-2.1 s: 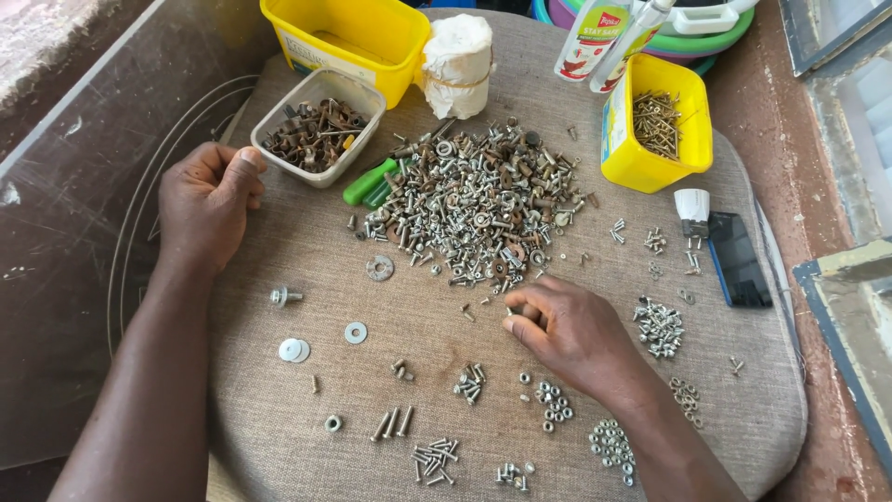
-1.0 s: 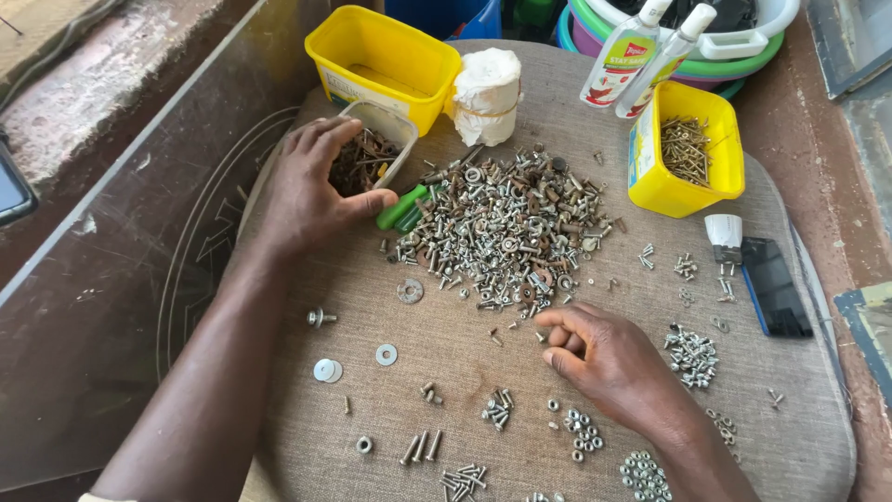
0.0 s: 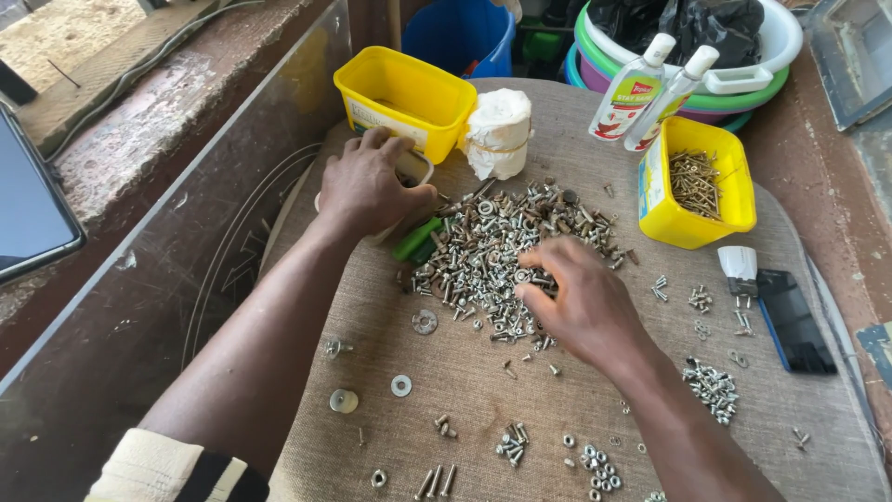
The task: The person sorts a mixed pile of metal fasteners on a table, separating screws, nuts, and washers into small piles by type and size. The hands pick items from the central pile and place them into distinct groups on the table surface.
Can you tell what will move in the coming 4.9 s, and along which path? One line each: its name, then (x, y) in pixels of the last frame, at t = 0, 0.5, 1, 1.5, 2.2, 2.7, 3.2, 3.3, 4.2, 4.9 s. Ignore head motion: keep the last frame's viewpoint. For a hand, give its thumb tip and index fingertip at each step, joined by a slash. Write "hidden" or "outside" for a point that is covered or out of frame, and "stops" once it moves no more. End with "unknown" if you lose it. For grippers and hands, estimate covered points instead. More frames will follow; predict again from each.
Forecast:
small silver screw: hidden hidden hidden hidden hidden hidden (534, 301) (551, 307) (715, 302) hidden
right hand: (528, 288)/(523, 264) (517, 291)/(512, 274) (563, 265)/(556, 256) (524, 272)/(517, 264) (548, 288)/(541, 291) (544, 301)/(534, 289) (533, 310)/(540, 294) (547, 318)/(560, 303) (724, 309)/(714, 296) (558, 303)/(544, 297)

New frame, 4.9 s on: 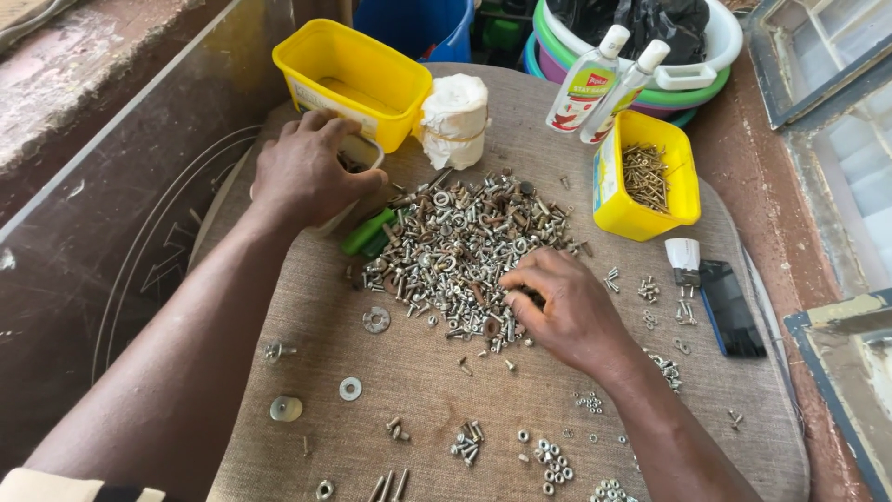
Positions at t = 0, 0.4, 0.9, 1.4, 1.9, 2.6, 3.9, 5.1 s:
slim silver machine screw: hidden (487, 272) (528, 254) (523, 270) (498, 290) hidden hidden hidden
right hand: (515, 290)/(502, 285) (500, 273)/(487, 267) (534, 261)/(521, 242) (527, 285)/(502, 248) (512, 293)/(493, 287) (667, 317)/(660, 304) (558, 317)/(540, 277) (531, 277)/(526, 268)

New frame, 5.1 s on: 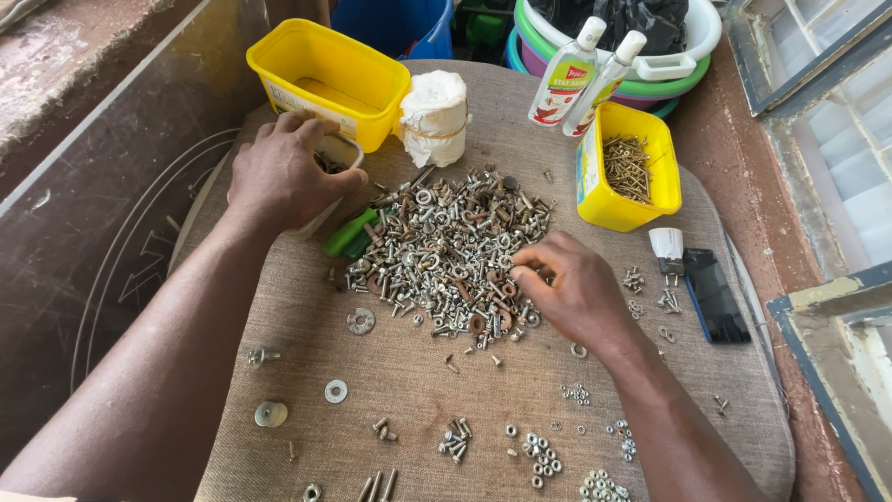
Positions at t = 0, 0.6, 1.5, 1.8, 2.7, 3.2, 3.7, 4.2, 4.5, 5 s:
small silver nut: hidden hidden hidden hidden hidden (455, 323) (481, 322) (495, 329) (499, 325) (562, 344)
right hand: (522, 271)/(517, 263) (525, 263)/(511, 259) (491, 272)/(486, 277) (509, 277)/(504, 277) (478, 325)/(470, 316) (459, 331)/(470, 328) (491, 331)/(491, 327) (494, 341)/(508, 339) (497, 342)/(486, 312) (564, 354)/(554, 337)

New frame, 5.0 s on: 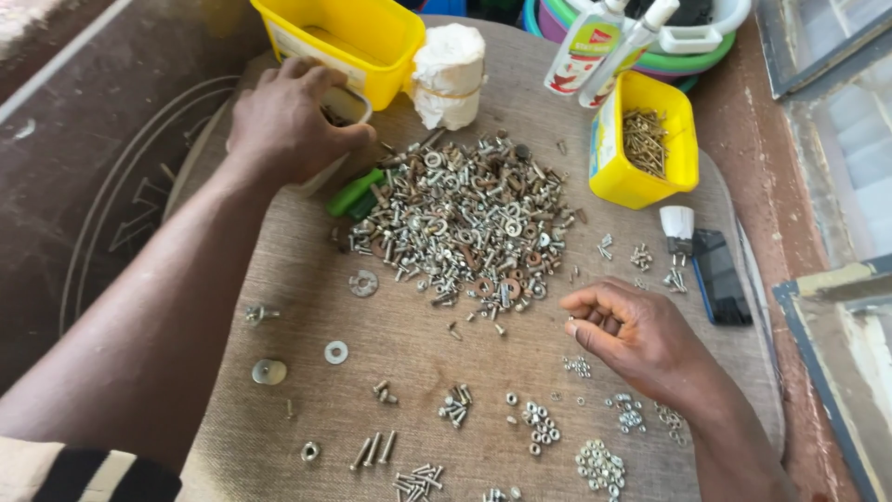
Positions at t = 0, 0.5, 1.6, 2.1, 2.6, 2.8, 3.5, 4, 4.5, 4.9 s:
small silver nut: (570, 319) (587, 431) hidden hidden hidden hidden hidden hidden hidden hidden
tiny silver screw: hidden hidden hidden hidden hidden hidden hidden (481, 314) (534, 322) (522, 330)
right hand: (572, 330)/(562, 312) (589, 437)/(585, 437) (483, 316)/(470, 302) (522, 313)/(515, 304) (505, 291)/(502, 291) (498, 308)/(486, 298) (517, 306)/(501, 293) (490, 316)/(477, 308) (542, 332)/(543, 335) (525, 335)/(518, 327)

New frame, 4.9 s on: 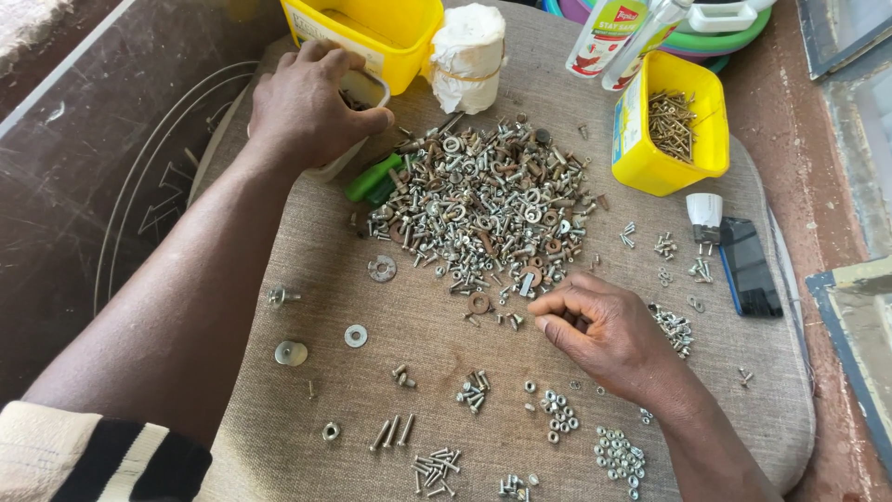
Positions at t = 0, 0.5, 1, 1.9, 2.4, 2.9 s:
tiny silver screw: (535, 317) (516, 313) (515, 306) (577, 292) (674, 321) hidden
right hand: (539, 321)/(531, 314) (520, 318)/(511, 310) (521, 313)/(516, 304) (579, 298)/(574, 287) (681, 331)/(667, 320) (558, 317)/(548, 305)

